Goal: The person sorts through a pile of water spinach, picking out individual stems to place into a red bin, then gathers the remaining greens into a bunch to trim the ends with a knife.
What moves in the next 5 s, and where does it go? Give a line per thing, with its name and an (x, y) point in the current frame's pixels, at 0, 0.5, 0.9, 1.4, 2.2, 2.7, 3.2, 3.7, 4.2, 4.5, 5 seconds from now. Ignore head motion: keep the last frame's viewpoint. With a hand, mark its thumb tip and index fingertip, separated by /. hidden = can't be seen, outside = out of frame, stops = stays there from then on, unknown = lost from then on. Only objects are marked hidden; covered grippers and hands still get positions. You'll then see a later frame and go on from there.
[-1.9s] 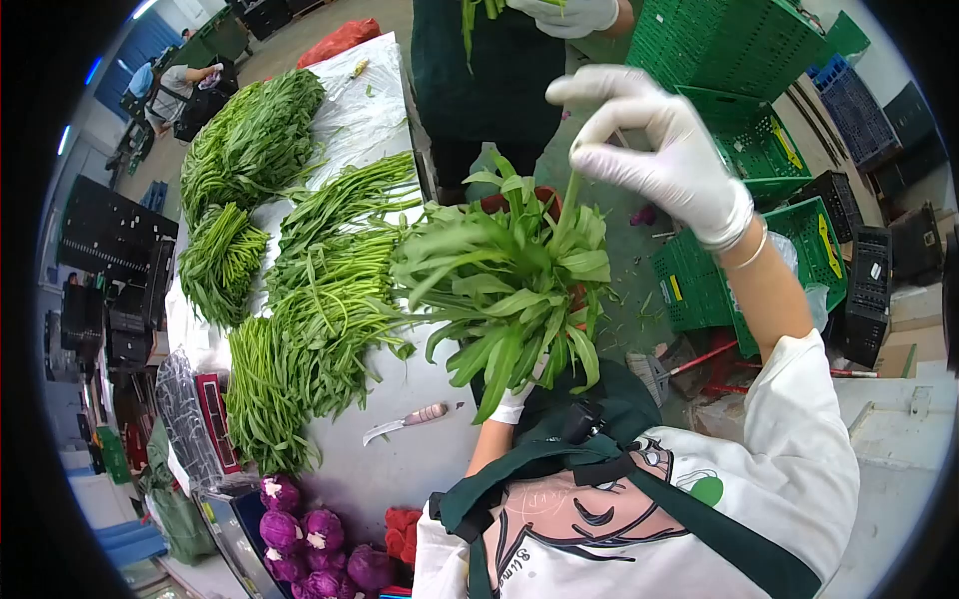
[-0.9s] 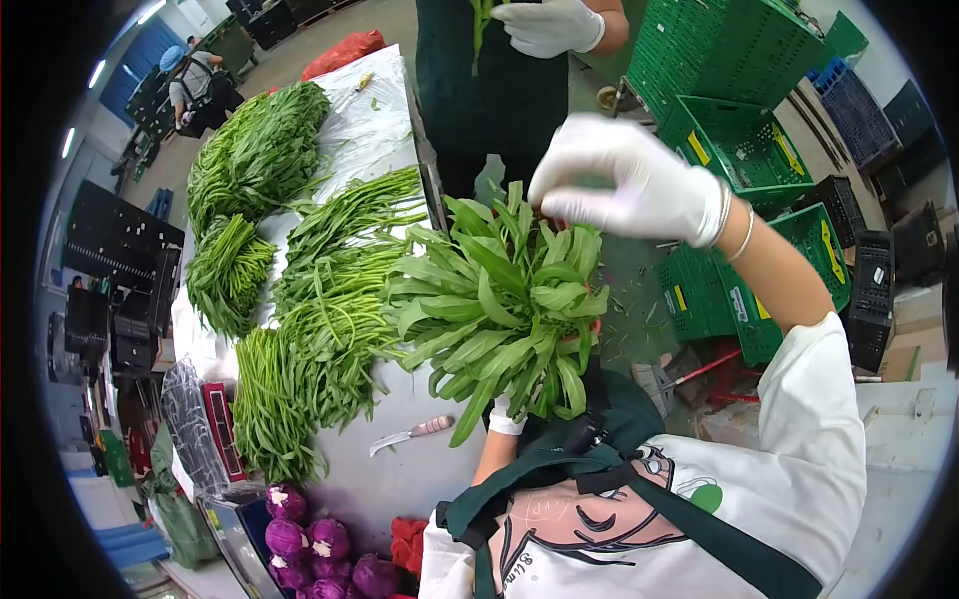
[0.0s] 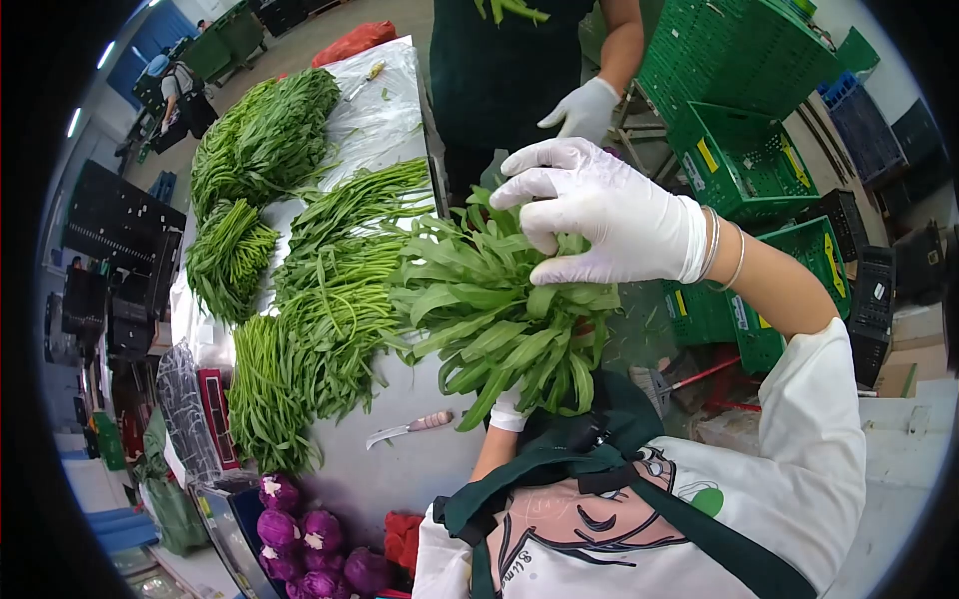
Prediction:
bunch of water spinach: hidden hidden hidden (536, 305) (487, 254) (415, 389) (398, 404) (319, 289) (223, 438) (267, 407) (270, 399)
single water spinach stem: hidden (526, 225) (637, 80) hidden hidden hidden hidden hidden hidden hidden hidden
right hand: (547, 272)/(548, 244) (566, 223)/(567, 212) outside (636, 91)/(631, 72) (564, 329)/(552, 289) (469, 436)/(446, 411) (418, 436)/(400, 424) (312, 260)/(296, 252) (205, 394)/(193, 393) (242, 367)/(233, 371) (253, 383)/(211, 374)

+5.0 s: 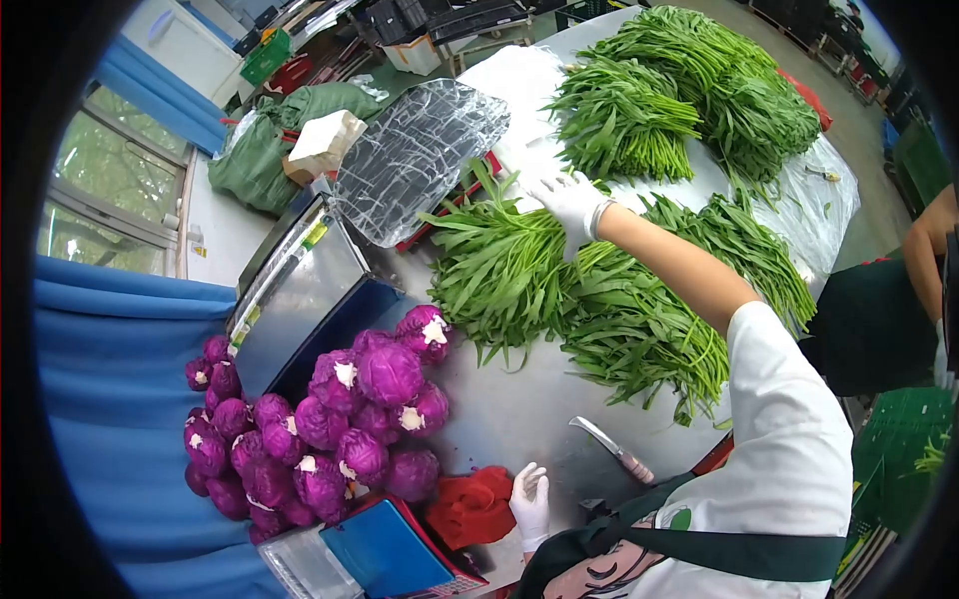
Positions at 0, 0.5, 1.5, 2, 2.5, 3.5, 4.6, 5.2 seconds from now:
left hand: (544, 477)/(534, 465) (544, 479)/(533, 467) (609, 484)/(606, 469) (613, 504)/(610, 488) (614, 506)/(612, 490) (639, 492)/(642, 475) (686, 370)/(688, 373) (687, 369)/(688, 370)
right hand: (567, 260)/(531, 187) (531, 305)/(500, 255) (740, 387)/(739, 382) (706, 307)/(724, 287) (786, 364)/(784, 345) (760, 398)/(765, 380) (732, 349)/(729, 349) (704, 361)/(714, 341)

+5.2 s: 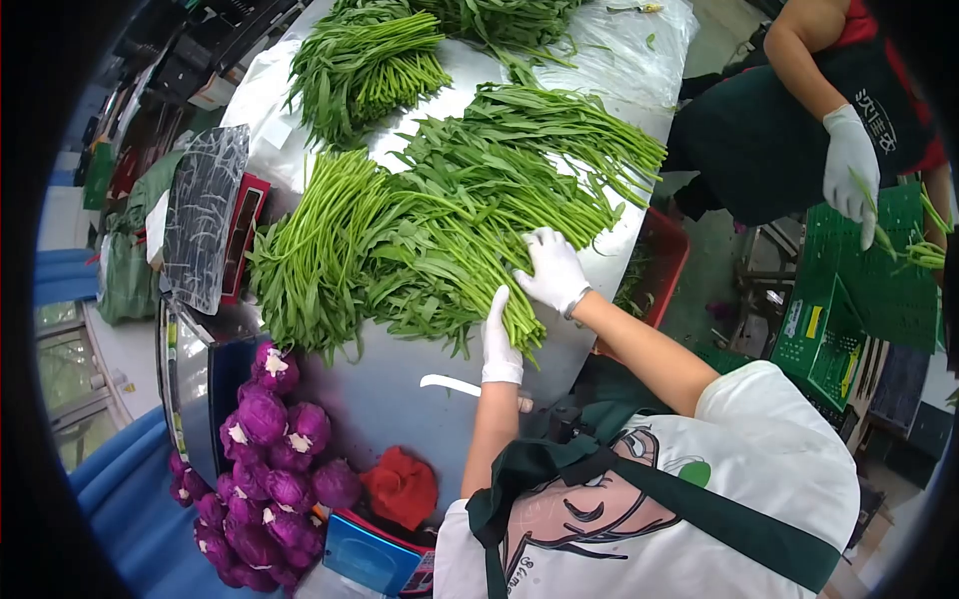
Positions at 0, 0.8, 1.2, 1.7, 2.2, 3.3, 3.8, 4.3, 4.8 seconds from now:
bunch of water spinach: (453, 267) (451, 268) (450, 270) (457, 275) (452, 279) (577, 331) (697, 409) (714, 388) (718, 403)
left hand: (499, 289)/(508, 286) (496, 303)/(504, 297) (514, 316)/(515, 308) (501, 327)/(506, 308) (484, 337)/(495, 311) (608, 459)/(605, 426) (673, 484)/(666, 456) (689, 451)/(677, 418) (690, 457)/(679, 459)
right hand: (519, 272)/(527, 243) (514, 279)/(516, 254) (523, 321)/(524, 308) (539, 276)/(536, 264) (525, 306)/(529, 285) (601, 509)/(603, 408) (645, 504)/(683, 449) (667, 457)/(696, 418) (686, 486)/(688, 444)

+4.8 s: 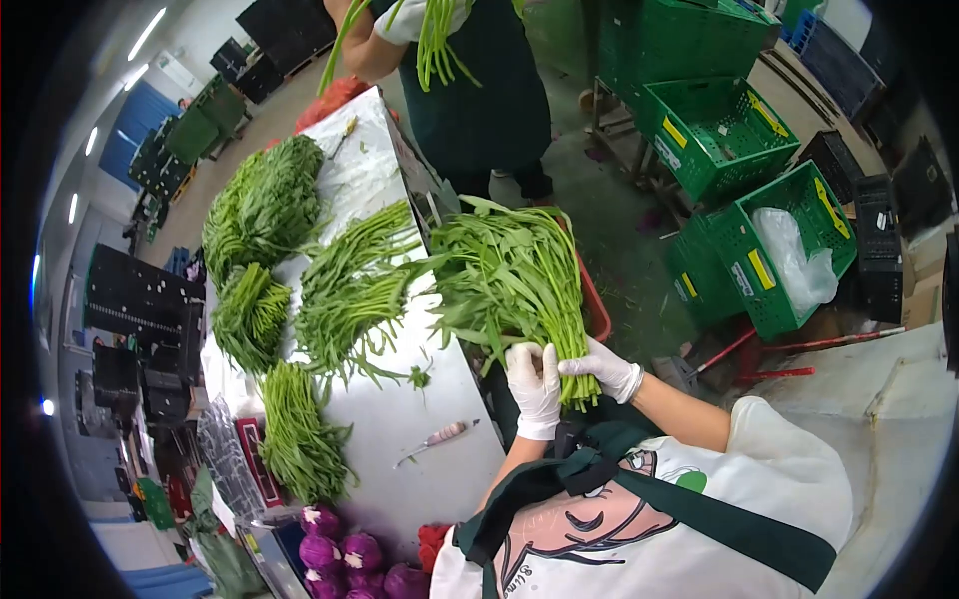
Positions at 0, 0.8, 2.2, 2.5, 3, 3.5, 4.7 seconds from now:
bunch of water spinach: (521, 288) (605, 296) (578, 293) (522, 268) (532, 280) (501, 280) (501, 310)
left hand: (549, 346)/(541, 357) (497, 406)/(499, 400) (492, 395)/(499, 388) (558, 360)/(549, 330) (556, 356)/(553, 342) (561, 369)/(549, 336) (555, 392)/(548, 362)
right hand: (560, 369)/(546, 339) (608, 328)/(610, 323) (586, 316)/(583, 316) (551, 349)/(552, 299) (551, 357)/(554, 313) (541, 412)/(551, 317) (601, 321)/(597, 310)

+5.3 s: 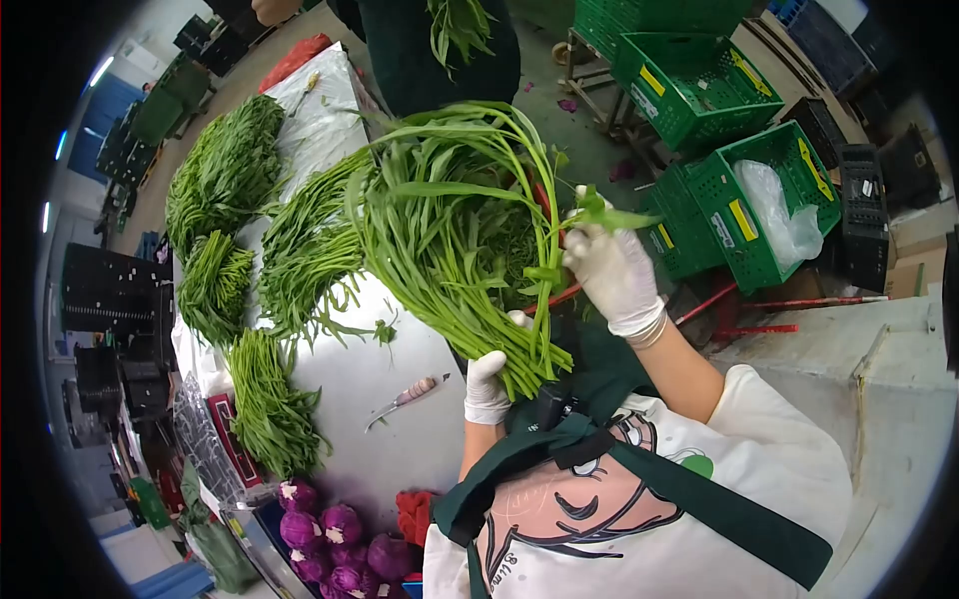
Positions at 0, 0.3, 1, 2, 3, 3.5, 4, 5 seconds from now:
bunch of water spinach: (442, 255) (444, 253) (426, 268) (447, 261) (435, 279) (432, 277) (344, 256) (471, 216)
leafy green stem: (557, 240) (554, 225) (519, 233) hidden hidden hidden hidden hidden
left hand: (500, 356)/(512, 314) (500, 344)/(505, 314) (488, 353)/(491, 319) (488, 324)/(463, 292) (466, 336)/(438, 305) (431, 363)/(406, 330) (309, 479)/(295, 468) (531, 295)/(499, 259)
right hand: (623, 217)/(582, 194) (550, 249)/(526, 242) (537, 233)/(535, 209) (484, 307)/(469, 282) (484, 302)/(471, 298) (501, 279)/(497, 280) (415, 306)/(391, 275) (527, 282)/(515, 256)

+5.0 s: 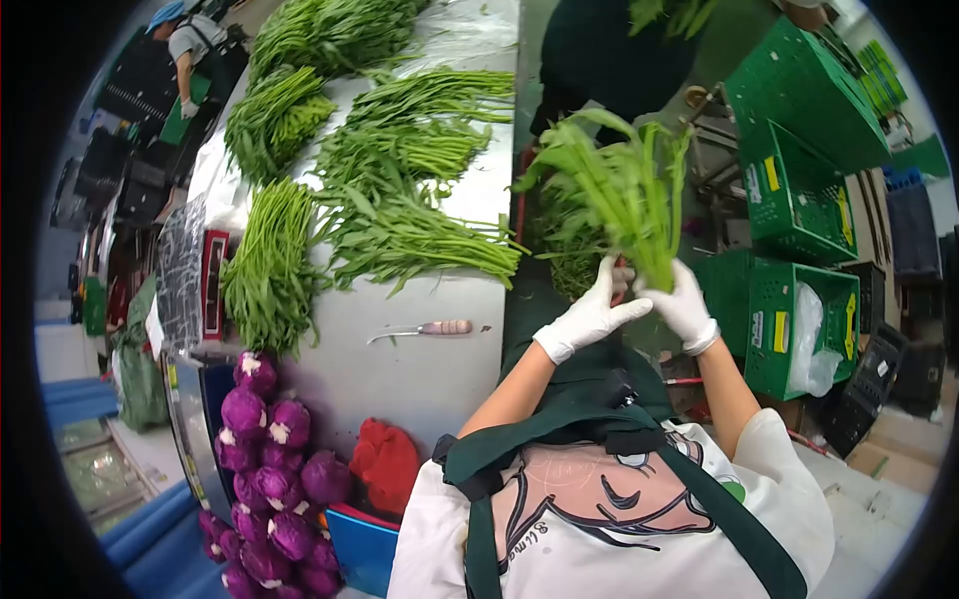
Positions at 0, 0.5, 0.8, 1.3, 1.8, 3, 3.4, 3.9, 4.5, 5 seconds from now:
bunch of water spinach: (622, 202) (562, 162) (400, 233) (397, 232) (445, 229) (314, 380) (390, 343) (560, 346) (565, 347) (554, 354)
curved knife with pinkish handle: (423, 329) (423, 329) (423, 329) (423, 329) (423, 329) hidden (560, 250) (673, 341) (673, 258) (645, 318)
left hand: (645, 304)/(618, 252) (521, 320)/(521, 308) (450, 287)/(455, 285) (459, 247)/(471, 242) (475, 306)/(447, 273) (271, 352)/(279, 255) (415, 307)/(425, 263) (593, 330)/(599, 323) (609, 336)/(614, 316) (605, 330)/(601, 314)
right hand: (640, 289)/(638, 260) (600, 239)/(588, 215) (483, 260)/(479, 236) (475, 290)/(473, 238) (509, 272)/(496, 256) (445, 334)/(435, 319) (575, 281)/(574, 282) (648, 347)/(654, 344) (663, 302)/(671, 285) (664, 341)/(669, 324)

